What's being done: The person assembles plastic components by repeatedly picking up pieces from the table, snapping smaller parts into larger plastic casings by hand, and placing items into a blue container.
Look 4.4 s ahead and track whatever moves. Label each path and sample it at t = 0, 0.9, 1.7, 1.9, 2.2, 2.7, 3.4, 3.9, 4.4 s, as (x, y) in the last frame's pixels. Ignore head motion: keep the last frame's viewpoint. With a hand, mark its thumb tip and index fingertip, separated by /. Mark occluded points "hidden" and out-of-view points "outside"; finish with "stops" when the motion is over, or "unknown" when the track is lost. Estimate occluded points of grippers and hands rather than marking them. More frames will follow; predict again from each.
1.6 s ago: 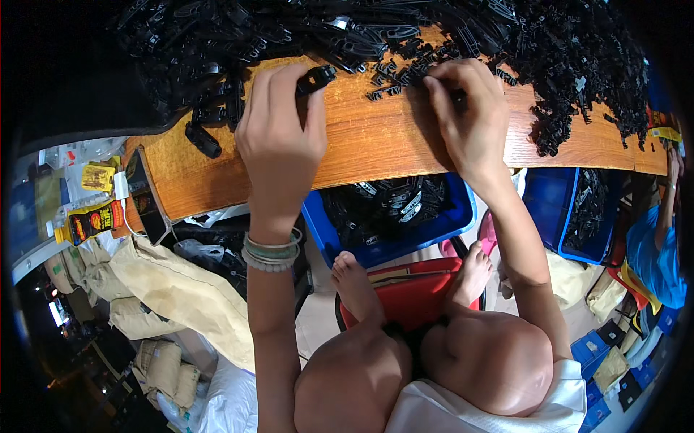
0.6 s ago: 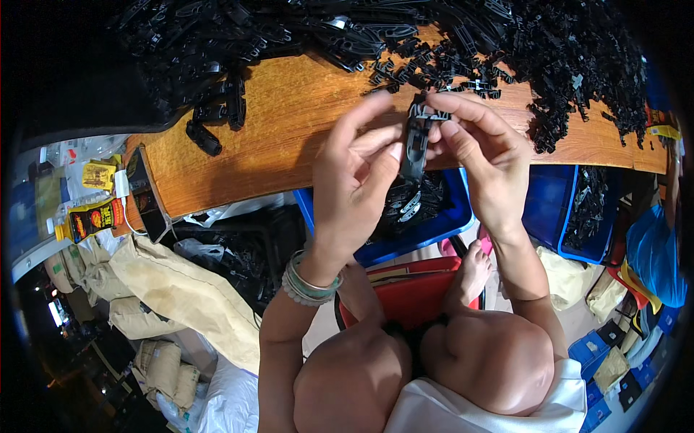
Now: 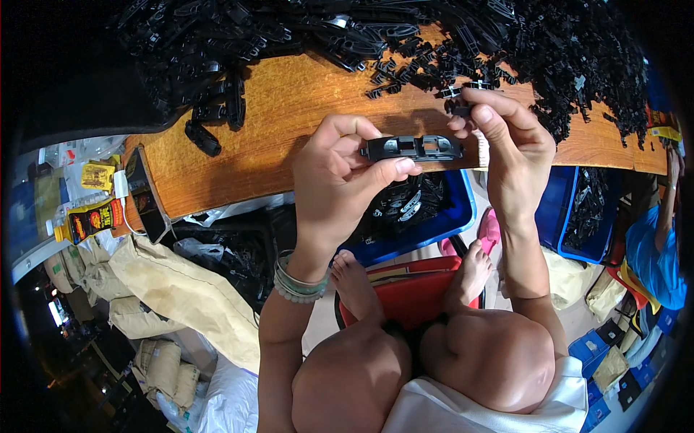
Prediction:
small black plastic clip: (461, 109) (413, 143) hidden hidden hidden hidden hidden hidden hidden
black plastic casing: hidden hidden (344, 59) (345, 60) (316, 79) (360, 134) (383, 198) hidden hidden
small black plastic clip: (381, 91) (381, 91) (380, 92) (384, 101) (388, 114) (375, 127) hidden hidden hidden
black plastic casing: hidden hidden hidden hidden hidden (288, 98) (288, 98) (281, 101) (398, 137)
small black plastic clip: hidden hidden hidden hidden hidden (391, 98) (391, 98) (399, 102) (422, 122)
left hand: (402, 160)/(375, 134) (394, 158)/(375, 129) (328, 67)/(334, 46) (329, 77)/(332, 63) (330, 106)/(315, 90) (372, 145)/(365, 119) (356, 163)/(347, 144) (266, 118)/(264, 105) (377, 166)/(370, 129)
right hand: (471, 109)/(461, 90) (435, 142)/(432, 128) (398, 116)/(393, 100) (402, 105)/(403, 89) (407, 122)/(405, 112) (401, 137)/(394, 123) (406, 195)/(403, 177) (399, 106)/(391, 93) (434, 132)/(427, 109)

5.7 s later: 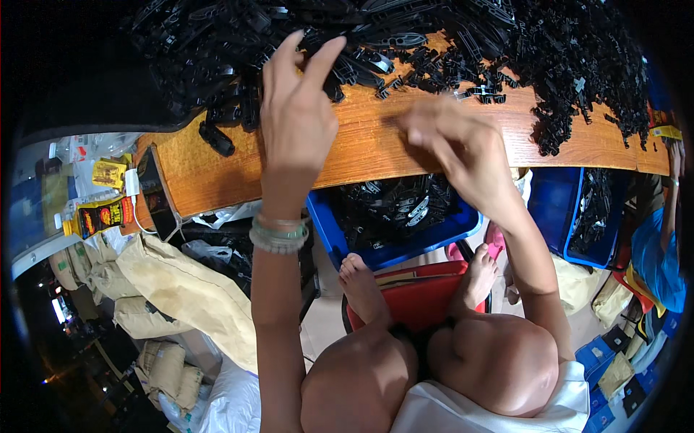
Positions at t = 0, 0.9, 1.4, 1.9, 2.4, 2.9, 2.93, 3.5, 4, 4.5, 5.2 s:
black plastic casing: hidden (334, 126) (356, 139) (359, 143) (390, 204) hidden hidden hidden hidden hidden hidden
small black plastic clip: (388, 88) (385, 96) (373, 132) (377, 134) hidden hidden hidden hidden hidden hidden hidden
black plastic casing: hidden (327, 73) (327, 73) (327, 73) (327, 73) (309, 71) (313, 75) (411, 112) (400, 138) (397, 145) hidden
small black plastic clip: hidden hidden hidden hidden (413, 89) (419, 88) (422, 88) (420, 107) (415, 131) (411, 138) hidden
black plastic casing: hidden (363, 77) (363, 77) (363, 77) (363, 77) (363, 77) (363, 77) (363, 77) (363, 77) (363, 77) (361, 97)
small black plastic clip: hidden hidden hidden hidden hidden hidden hidden hidden (416, 98) (416, 98) (423, 113)
left hand: (320, 80)/(333, 51) (340, 135)/(329, 115) (369, 149)/(363, 125) (370, 151)/(367, 125) (345, 107)/(332, 100) (320, 85)/(308, 85) (328, 90)/(313, 88) (402, 141)/(389, 118) (403, 146)/(391, 126) (393, 153)/(397, 128) (359, 111)/(348, 90)
right hand: (408, 155)/(397, 144) (404, 101)/(410, 92) (400, 142)/(392, 127) (398, 147)/(392, 125) (418, 203)/(412, 183) (436, 99)/(437, 87) (440, 96)/(439, 85) (436, 114)/(432, 102) (435, 136)/(435, 121) (430, 151)/(429, 131) (436, 108)/(421, 93)

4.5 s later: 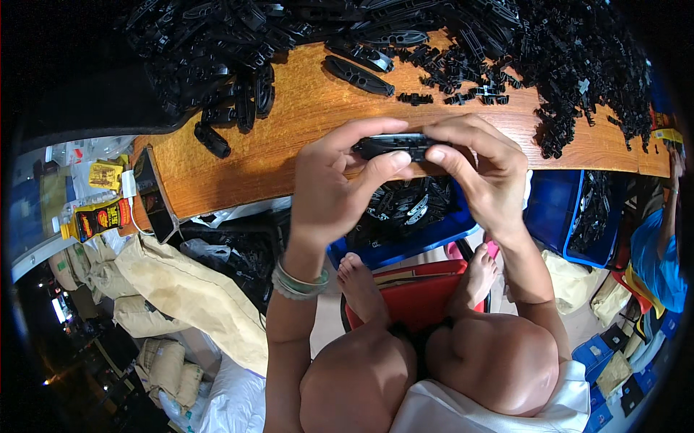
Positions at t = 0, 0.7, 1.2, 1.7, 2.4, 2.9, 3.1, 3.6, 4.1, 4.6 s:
black plastic casing: (359, 76) (357, 97) (393, 145) (394, 152) hidden hidden hidden hidden hidden hidden
small black plastic clip: (414, 99) (422, 114) (409, 139) (410, 143) hidden hidden hidden hidden hidden hidden
black plastic casing: (361, 55) (361, 55) (361, 55) (361, 55) (368, 70) (382, 136) (410, 152) (399, 153) (414, 163) hidden
small black plastic clip: hidden hidden hidden hidden (430, 89) (412, 123) (415, 115) (415, 147) hidden hidden
left hand: (390, 156)/(395, 129) (354, 111)/(343, 90) (396, 158)/(391, 127) (402, 162)/(395, 137) (356, 81)/(352, 58) (403, 146)/(396, 120) (403, 145)/(402, 121) (418, 168)/(412, 141) (409, 166)/(415, 143) (378, 34)/(357, 14)
right hand: (429, 154)/(428, 133) (436, 109)/(419, 93) (430, 140)/(426, 126) (423, 162)/(422, 137) (445, 94)/(448, 83) (425, 138)/(435, 128) (433, 131)/(434, 113) (445, 160)/(437, 143) (440, 171)/(436, 149) (423, 54)/(421, 46)

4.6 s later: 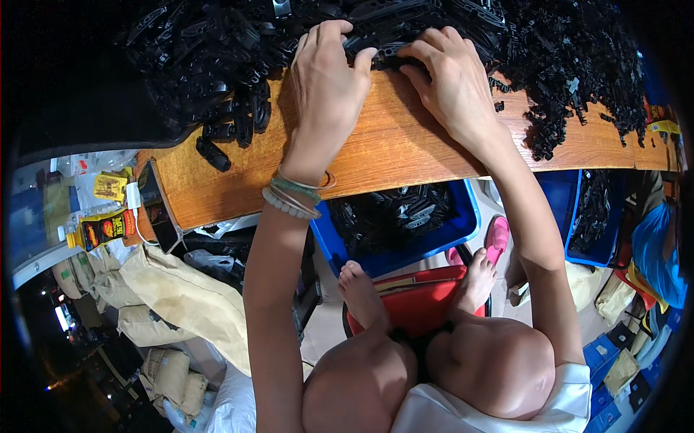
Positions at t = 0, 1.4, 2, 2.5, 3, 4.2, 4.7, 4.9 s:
black plastic casing: hidden (391, 151) (382, 159) (408, 212) hidden hidden hidden hidden
small black plastic clip: (395, 61) (397, 141) (395, 154) hidden hidden hidden hidden hidden
black plastic casing: hidden (398, 91) (398, 91) (398, 91) (374, 115) (404, 164) (406, 213) hidden
small black plastic clip: hidden hidden hidden hidden (417, 96) (421, 160) hidden hidden
left hand: (369, 47)/(348, 28) (392, 165)/(371, 127) (386, 167)/(369, 143) (406, 154)/(407, 120) (374, 133)/(358, 117) (413, 172)/(399, 149) (378, 156)/(381, 141) (335, 112)/(313, 97)
right hand: (412, 64)/(410, 56) (414, 135)/(407, 132) (420, 158)/(420, 143) (444, 200)/(433, 189) (426, 102)/(430, 93) (446, 158)/(440, 144) (435, 206)/(427, 192) (417, 164)/(412, 157)

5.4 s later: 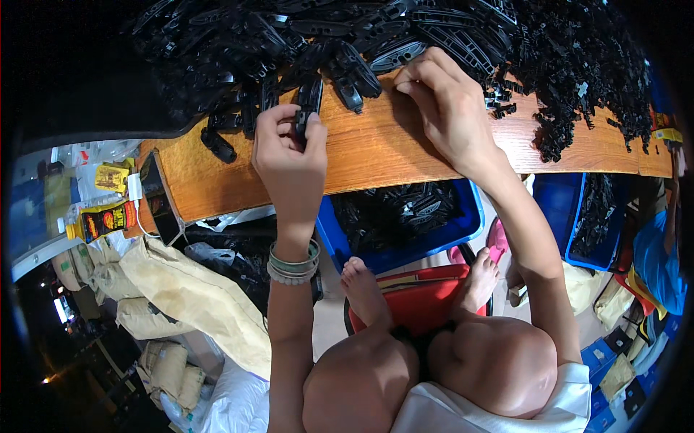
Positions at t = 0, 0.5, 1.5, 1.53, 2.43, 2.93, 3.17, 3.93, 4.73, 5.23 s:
black plastic casing: (308, 106) (350, 128) (384, 150) (382, 150) hidden hidden hidden hidden hidden hidden
small black plastic clip: (402, 86) (408, 104) (406, 144) (403, 142) hidden hidden hidden hidden hidden hidden
black plastic casing: (360, 70) (360, 70) (360, 70) (360, 70) (353, 64) (350, 96) (390, 110) (396, 144) hidden hidden
small black plastic clip: hidden hidden (435, 65) (435, 65) (433, 89) (431, 103) (431, 114) (420, 137) hidden hidden
black plastic casing: (344, 87) (344, 87) (344, 87) (344, 87) (344, 87) (344, 87) (344, 87) (344, 87) (328, 94) (361, 117)
left hand: (322, 118)/(304, 110) (355, 135)/(340, 116) (394, 157)/(392, 129) (394, 157)/(391, 129) (366, 82)/(329, 73) (351, 112)/(333, 95) (377, 128)/(362, 111) (409, 152)/(407, 130) (336, 109)/(318, 92) (365, 127)/(346, 112)
right hand: (404, 91)/(401, 80) (418, 97)/(403, 84) (428, 148)/(424, 131) (428, 149)/(424, 132) (434, 73)/(429, 61) (447, 96)/(430, 80) (452, 112)/(443, 97) (438, 143)/(436, 132) (459, 67)/(450, 56) (437, 74)/(439, 68)

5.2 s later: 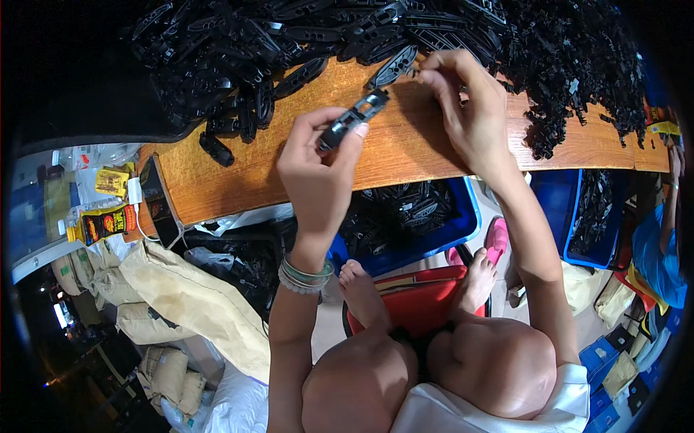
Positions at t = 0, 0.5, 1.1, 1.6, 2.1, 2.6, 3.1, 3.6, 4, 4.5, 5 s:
black plastic casing: (354, 119) (401, 142) (388, 154) (395, 158) hidden hidden hidden hidden hidden hidden hidden
small black plastic clip: (418, 67) (397, 136) (401, 150) (409, 150) hidden hidden hidden hidden hidden hidden hidden
black plastic casing: (391, 67) (391, 67) (391, 67) (391, 67) (391, 67) (377, 82) (387, 114) (409, 127) (406, 130) (409, 136) hidden
small black plastic clip: hidden hidden hidden hidden hidden (434, 77) (442, 79) (424, 121) (423, 125) (426, 130) hidden
left hand: (358, 129)/(340, 115) (427, 173)/(388, 94) (400, 166)/(385, 143) (399, 165)/(393, 143) (396, 126)/(387, 103) (372, 93)/(369, 81) (381, 128)/(378, 107) (403, 139)/(401, 114) (403, 139)/(403, 118) (401, 144)/(403, 121) (394, 59)/(390, 40)
right hand: (427, 75)/(429, 69) (426, 142)/(412, 125) (433, 158)/(427, 145) (425, 168)/(423, 146) (440, 194)/(434, 185) (438, 89)/(441, 82) (453, 76)/(449, 60) (443, 126)/(438, 110) (447, 134)/(445, 120) (433, 144)/(435, 122) (426, 70)/(427, 61)

